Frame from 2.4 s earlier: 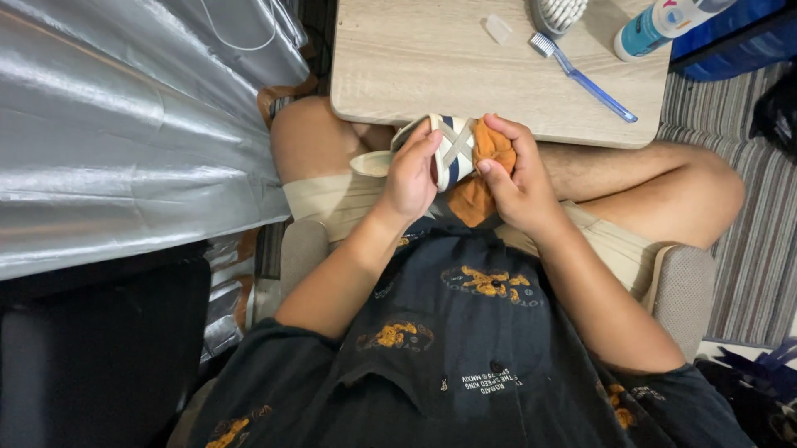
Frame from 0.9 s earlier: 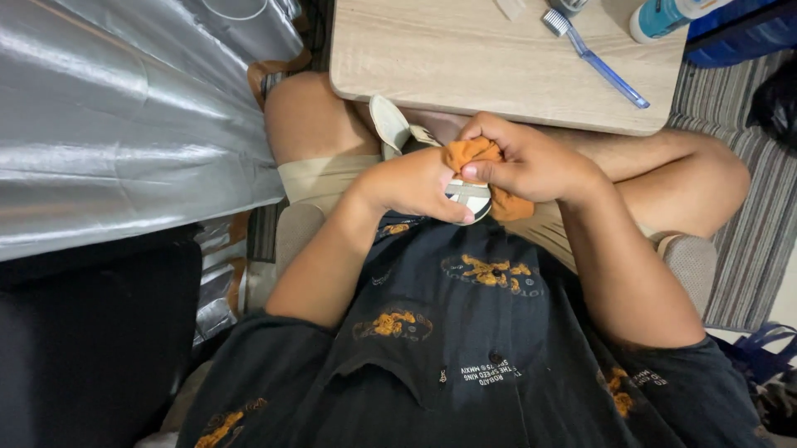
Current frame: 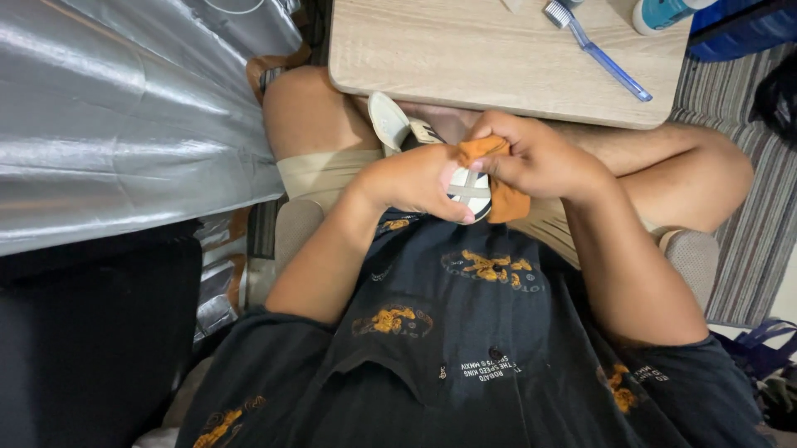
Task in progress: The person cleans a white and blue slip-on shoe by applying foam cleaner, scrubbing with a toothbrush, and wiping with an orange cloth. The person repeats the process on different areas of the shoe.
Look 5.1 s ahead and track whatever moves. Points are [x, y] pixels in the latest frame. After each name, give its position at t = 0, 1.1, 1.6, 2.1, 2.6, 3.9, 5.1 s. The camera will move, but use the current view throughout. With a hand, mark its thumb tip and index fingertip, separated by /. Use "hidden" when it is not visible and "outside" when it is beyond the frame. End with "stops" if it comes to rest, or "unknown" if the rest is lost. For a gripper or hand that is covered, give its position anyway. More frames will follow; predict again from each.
white and blue shoe: [458, 184] [455, 189] [460, 185] [466, 155] [472, 140] [496, 114] [549, 167]
orange cloth: [493, 168] [478, 171] [499, 172] [547, 160] [559, 148] hidden [560, 243]
left hand: [469, 221]/[481, 179] [476, 223]/[477, 189] [478, 220]/[483, 181] [491, 186]/[478, 164] [457, 113]/[464, 99] [600, 215]/[506, 201] [551, 194]/[533, 183]
right hand: [468, 169]/[470, 147] [465, 190]/[469, 159] [475, 163]/[479, 140] [566, 109]/[551, 103] [546, 158]/[555, 139] [510, 221]/[557, 158] [526, 235]/[586, 150]

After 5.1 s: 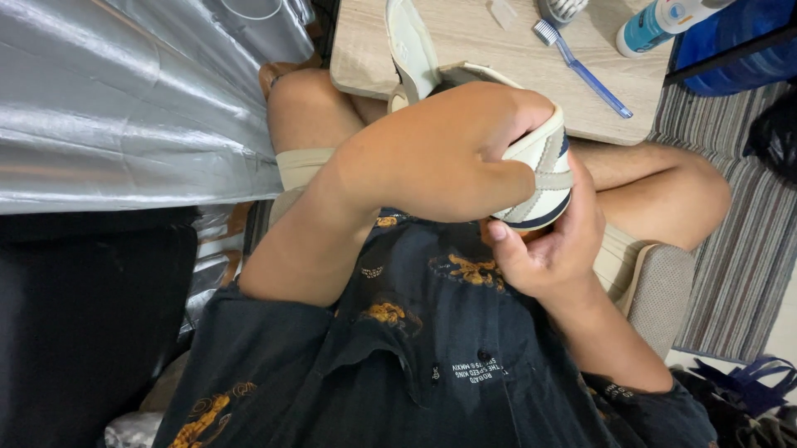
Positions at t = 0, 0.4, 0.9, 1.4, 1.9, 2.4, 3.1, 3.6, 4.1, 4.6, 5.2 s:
white and blue shoe: [517, 156] [515, 155] [489, 137] [464, 125] [473, 150] [468, 193] [434, 147] [428, 135] [444, 133] [431, 142] [421, 157]
orange cloth: [529, 233] [536, 230] [577, 185] [501, 165] [559, 178] [531, 207] [488, 47] outside [452, 29] stops
blue toothbrush: [582, 70] [582, 70] [582, 70] [582, 70] [582, 70] [582, 70] [582, 70] [582, 70] [574, 67] [513, 134] [498, 148]
left hand: [513, 174]/[497, 164] [482, 172]/[505, 173] [497, 151]/[508, 141] [479, 131]/[486, 124] [501, 177]/[522, 138] [486, 222]/[488, 204] [454, 128]/[444, 143] [427, 138]/[445, 117] [453, 137]/[465, 127] [435, 159]/[449, 139] [429, 193]/[432, 159]
right hand: [497, 223]/[557, 147] [493, 218]/[558, 145] [544, 200]/[609, 157] [504, 175]/[495, 153] [560, 171]/[570, 117] [497, 187]/[481, 160] [478, 68]/[505, 15] [454, 5]/outside [598, 101]/[598, 81] [528, 117]/[513, 141] [518, 112]/[525, 146]

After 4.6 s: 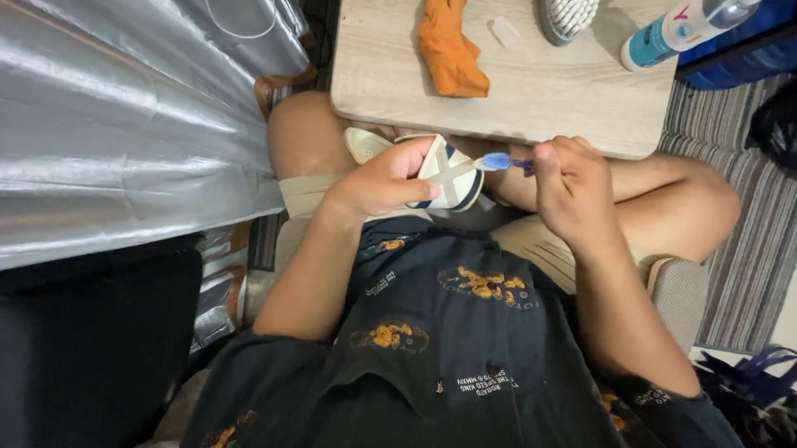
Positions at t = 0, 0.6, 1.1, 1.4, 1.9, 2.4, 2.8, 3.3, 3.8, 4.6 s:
white and blue shoe: [438, 172] [429, 188] [434, 193] [443, 195] [443, 185] [437, 180] [432, 176] [436, 191] [437, 191] [502, 180]
blue toothbrush: [523, 164] [506, 172] [590, 82] [572, 80] [588, 72] stops
spray bottle with teal label: [682, 29] [682, 29] [682, 29] [682, 29] [682, 29] [693, 30] [656, 137] [527, 253] [524, 251] [557, 242]
left hand: [443, 189]/[457, 168] [439, 226]/[440, 190] [435, 249]/[438, 211] [432, 258]/[439, 219] [426, 227]/[427, 207] [426, 217]/[431, 197] [425, 207]/[418, 198] [427, 177]/[435, 202] [433, 171]/[444, 194] [488, 157]/[553, 165]
right hand: [538, 146]/[522, 168] [524, 135]/[532, 167] [584, 100]/[600, 97] [576, 91]/[589, 86] [661, 40]/[695, 46] [690, 7]/outside [649, 118]/[654, 106] [498, 269]/[476, 236] [495, 267]/[487, 249] [554, 261]/[557, 205]

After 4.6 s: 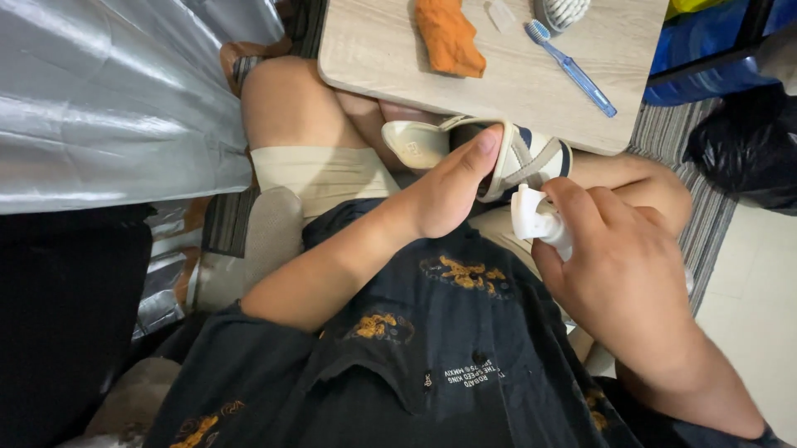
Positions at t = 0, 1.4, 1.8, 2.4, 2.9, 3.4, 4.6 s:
white and blue shoe: [504, 157] [511, 170] [514, 161] [495, 156] [520, 61] outside outside
orange cloth: [448, 37] [448, 37] [448, 37] [448, 37] [448, 37] outside outside
blue toothbrush: [570, 68] [570, 68] [570, 68] [572, 91] [595, 109] [438, 10] outside
spray bottle with teal label: [548, 224] [688, 22] [645, 26] [659, 22] stops
white oval scrub brush: [563, 11] [563, 11] [563, 11] [563, 11] [563, 11] [563, 11] outside
left hand: [496, 130]/[552, 146] [525, 188]/[514, 182] [511, 165]/[527, 157] [496, 67]/[536, 132] [587, 60]/[523, 46] outside outside/[434, 18]
right hand: [542, 243]/[550, 188] outside [678, 13]/outside [579, 123]/[584, 108] [590, 127]/[587, 114] [428, 39]/outside outside

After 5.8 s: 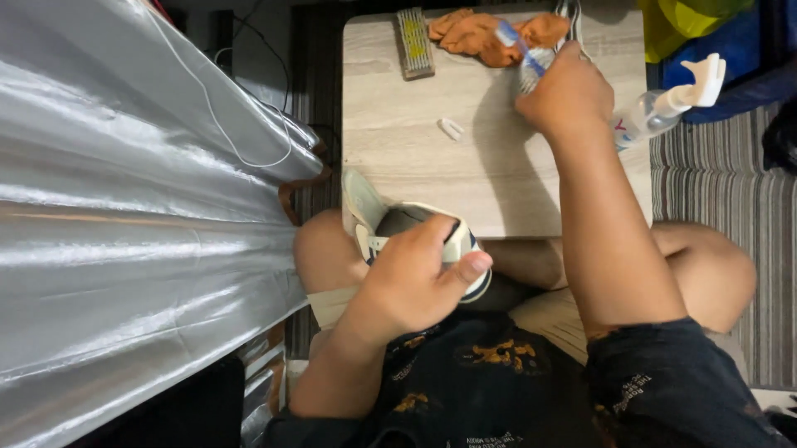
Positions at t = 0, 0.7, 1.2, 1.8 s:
white and blue shoe: [417, 243] [425, 243] [428, 246] [435, 230]
blue toothbrush: [530, 60] [353, 36] [453, 99] [462, 56]
white oval scrub brush: [536, 70] [361, 33] [377, 49] [377, 49]
left hand: [485, 254]/[452, 252] [514, 308]/[462, 273] [516, 307]/[468, 270] [522, 278]/[476, 247]
right hand: [527, 101]/[563, 62] [353, 64]/[376, 36] [439, 126]/[457, 105] [449, 84]/[467, 58]

